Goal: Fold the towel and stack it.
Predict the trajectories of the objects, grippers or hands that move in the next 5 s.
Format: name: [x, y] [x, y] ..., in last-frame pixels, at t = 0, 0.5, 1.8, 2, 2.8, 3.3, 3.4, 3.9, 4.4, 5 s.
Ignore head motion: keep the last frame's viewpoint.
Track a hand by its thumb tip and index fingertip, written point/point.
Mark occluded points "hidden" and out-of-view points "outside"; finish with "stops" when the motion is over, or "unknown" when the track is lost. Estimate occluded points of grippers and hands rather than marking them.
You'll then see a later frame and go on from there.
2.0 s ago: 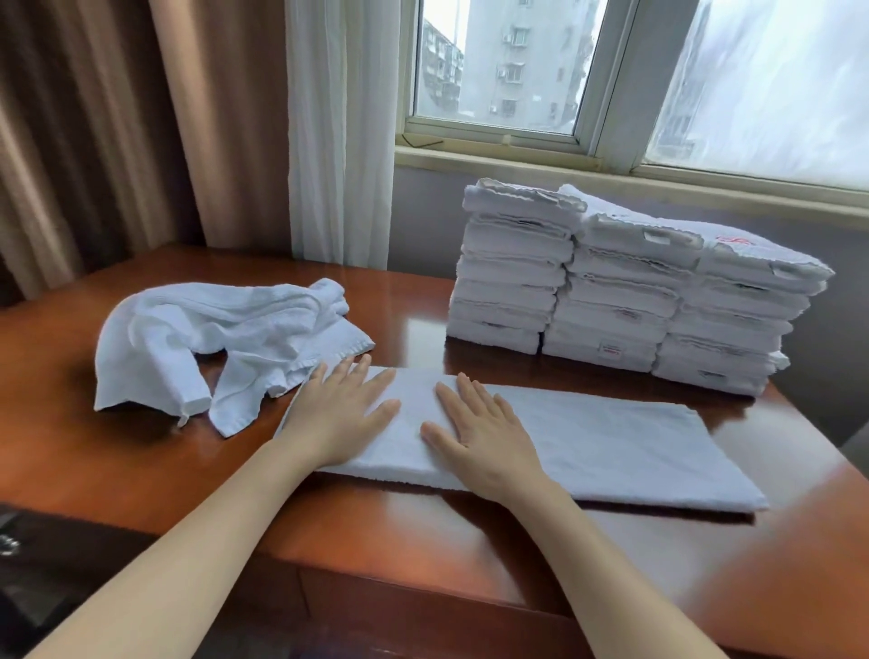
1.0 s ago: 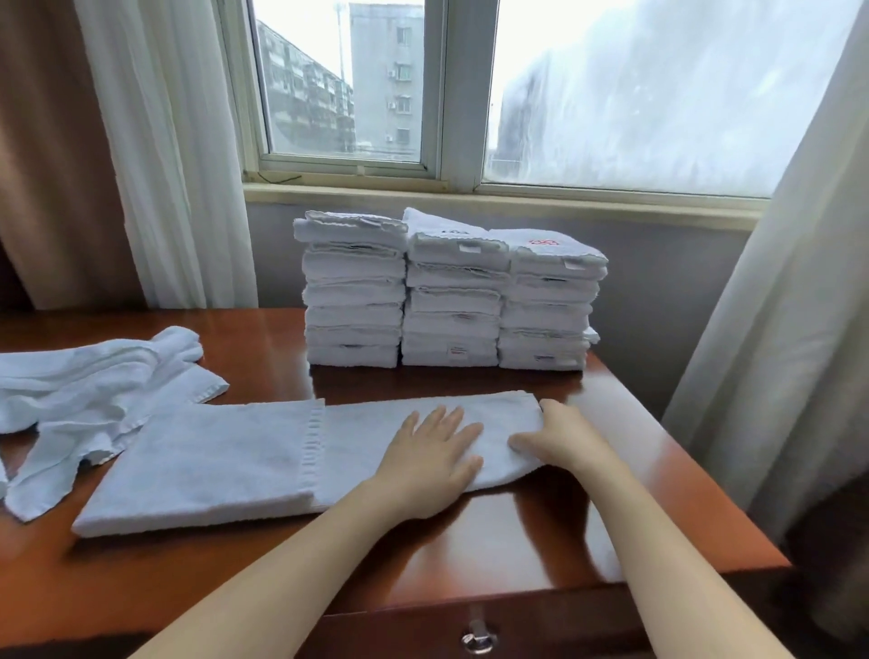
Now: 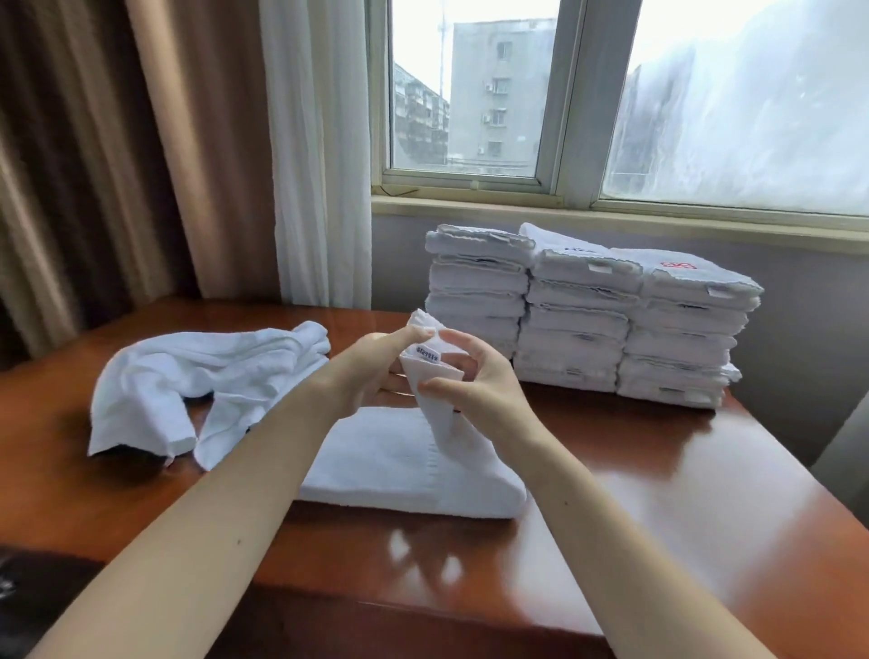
white towel with red flower logo: [421, 462] [351, 457] [389, 462] [410, 480] [538, 530] [553, 554] [552, 552] [529, 463] [497, 172] [485, 212]
left hand: [430, 333]/[440, 355] [309, 393]/[315, 396] [369, 424]/[376, 392] [394, 440]/[398, 402] [482, 537]/[480, 465] [489, 549]/[492, 484] [489, 552]/[484, 469] [465, 464]/[479, 365] [450, 168]/[463, 121] [455, 208]/[468, 199]
right hand: [421, 388]/[437, 330] [311, 416]/[317, 374] [416, 427]/[410, 400] [459, 425]/[451, 408] [573, 514]/[580, 487] [607, 553]/[595, 522] [607, 553]/[582, 495] [606, 491]/[576, 380] [548, 183]/[542, 128] [520, 218]/[511, 205]

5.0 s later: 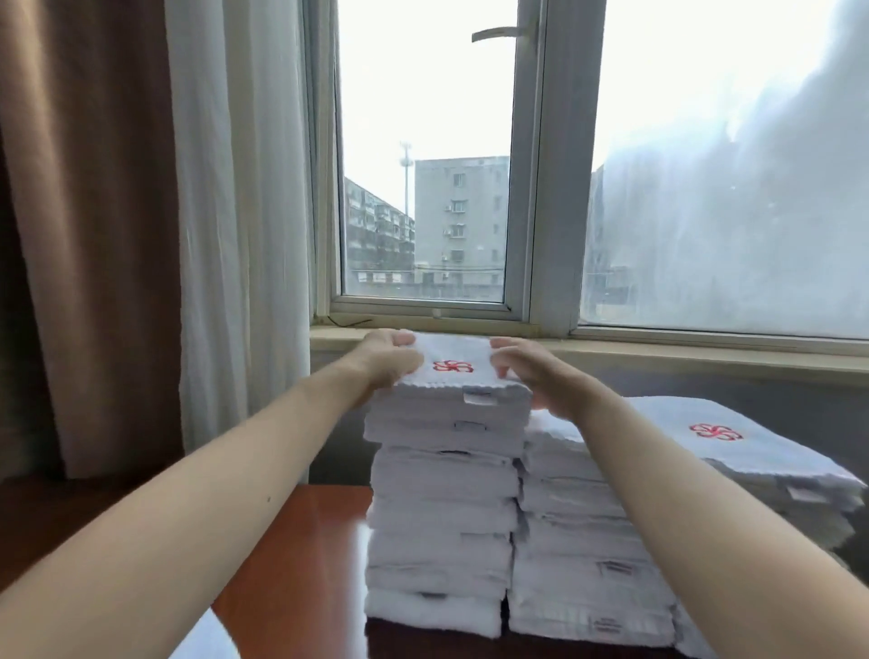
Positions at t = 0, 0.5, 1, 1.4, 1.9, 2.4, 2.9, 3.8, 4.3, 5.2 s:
white towel with red flower logo: [452, 375] [452, 392] [443, 404] stops
white towel with red flower logo: [206, 639] [206, 639] [206, 639] [206, 639] [89, 643] outside outside outside outside outside
left hand: [411, 368]/[429, 355] [413, 380]/[424, 374] [217, 574]/[253, 524] outside outside outside outside [200, 628]/[169, 658] [397, 610]/[392, 588] outside
right hand: [500, 380]/[486, 364] [495, 386]/[495, 395] [322, 531]/[309, 471] outside outside outside outside outside [767, 609]/[709, 558] outside

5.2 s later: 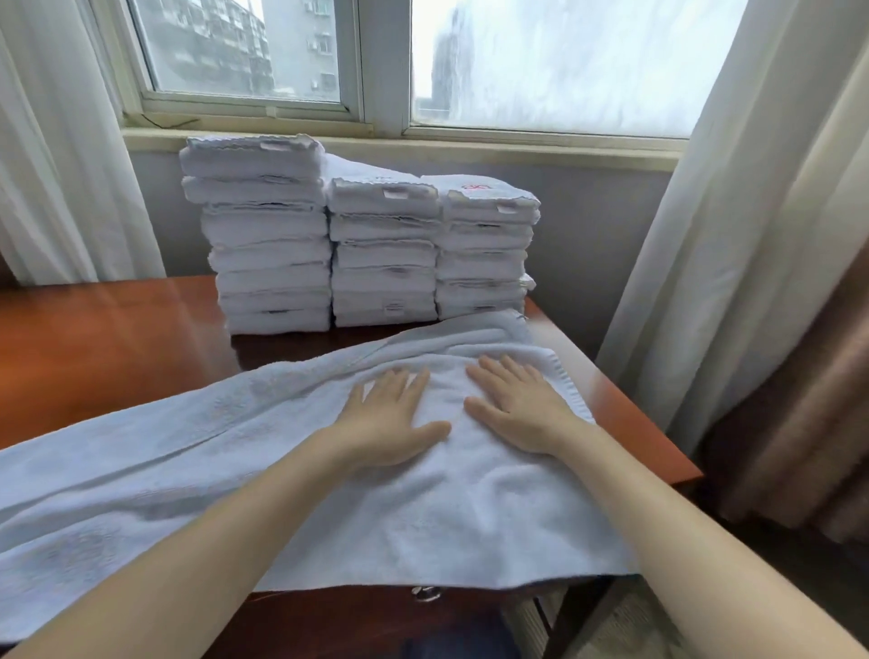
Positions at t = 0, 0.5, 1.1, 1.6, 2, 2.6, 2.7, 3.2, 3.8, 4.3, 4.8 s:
white towel with red flower logo: [326, 503] [348, 480] [340, 474] [324, 491] [315, 513] [367, 484] [367, 484] [376, 451] [385, 450] [310, 429] [310, 429]
left hand: [446, 421]/[425, 369] [387, 344]/[387, 331] [377, 324]/[382, 327] [397, 324]/[400, 324] [434, 392]/[424, 421] [445, 393]/[442, 362] [444, 384]/[442, 354] [469, 400]/[461, 370] [467, 370]/[447, 372] [489, 376]/[488, 366] [470, 366]/[479, 360]
right hand: [468, 399]/[469, 361] [452, 333]/[443, 331] [425, 334]/[408, 318] [502, 327]/[498, 324] [517, 438]/[559, 413] [478, 388]/[493, 359] [477, 380]/[493, 354] [496, 397]/[505, 337] [589, 340]/[564, 341] [510, 369]/[515, 368] [508, 358]/[511, 335]

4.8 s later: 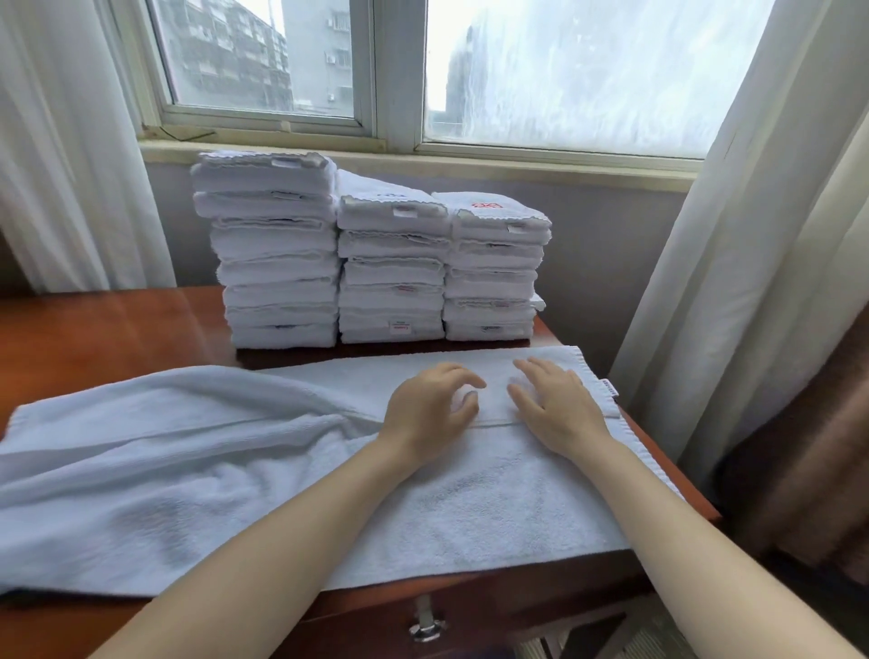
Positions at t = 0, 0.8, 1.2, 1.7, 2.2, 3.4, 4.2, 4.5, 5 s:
white towel with red flower logo: [306, 469] [306, 469] [273, 417] [263, 413] [295, 413] [352, 426] [325, 456] stops
left hand: [473, 391]/[483, 384] [52, 403]/[76, 391] [18, 444]/[7, 409] [22, 433]/[4, 388] [2, 394]/[14, 346] [33, 389]/[64, 384] [20, 437]/[29, 404] outside/[13, 424] outside
right hand: [513, 382]/[516, 357] [139, 403]/[128, 393] [61, 396]/[49, 392] [54, 377]/[56, 383] [81, 363]/[63, 355] [158, 363]/[138, 365] [73, 433]/[79, 404] [64, 450]/[61, 422] [22, 582]/outside

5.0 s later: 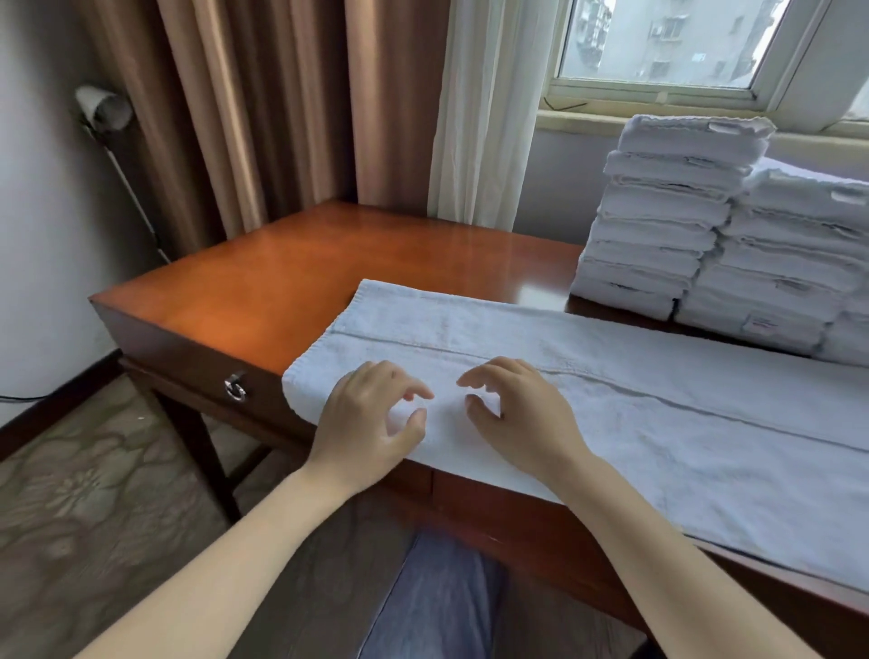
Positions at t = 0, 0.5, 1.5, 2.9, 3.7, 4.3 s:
white towel with red flower logo: [625, 421] [630, 422] [600, 392] [577, 386] [571, 376] [587, 384]
left hand: [420, 406]/[426, 396] [415, 458]/[423, 433] [402, 277]/[424, 276] [569, 338]/[582, 322] [788, 429]/[761, 426] [818, 361]/[780, 368]
right hand: [471, 392]/[457, 380] [493, 488]/[469, 450] [543, 289]/[524, 297] [632, 356]/[615, 328] outside outside

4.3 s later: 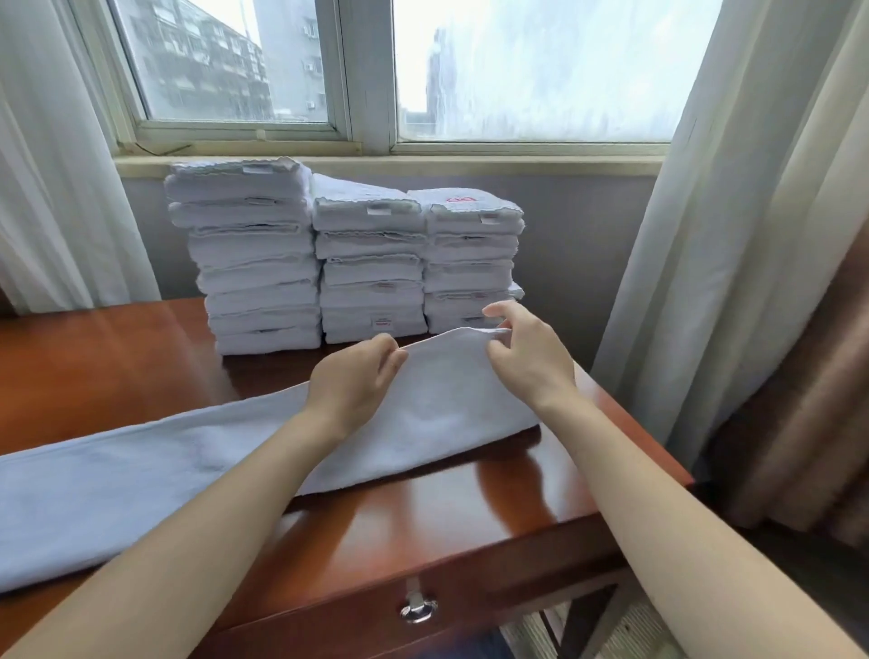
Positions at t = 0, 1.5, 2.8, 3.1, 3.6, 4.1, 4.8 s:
white towel with red flower logo: [251, 448] [223, 482] [188, 477] [199, 471] [212, 467] [325, 433] [366, 424]
left hand: [400, 345]/[388, 358] [156, 436]/[156, 404] outside outside outside [184, 420]/[205, 386] [186, 387]/[197, 356]
right hand: [499, 340]/[484, 308] [194, 424]/[199, 385] outside outside outside [173, 375]/[155, 400] [241, 439]/[267, 376]

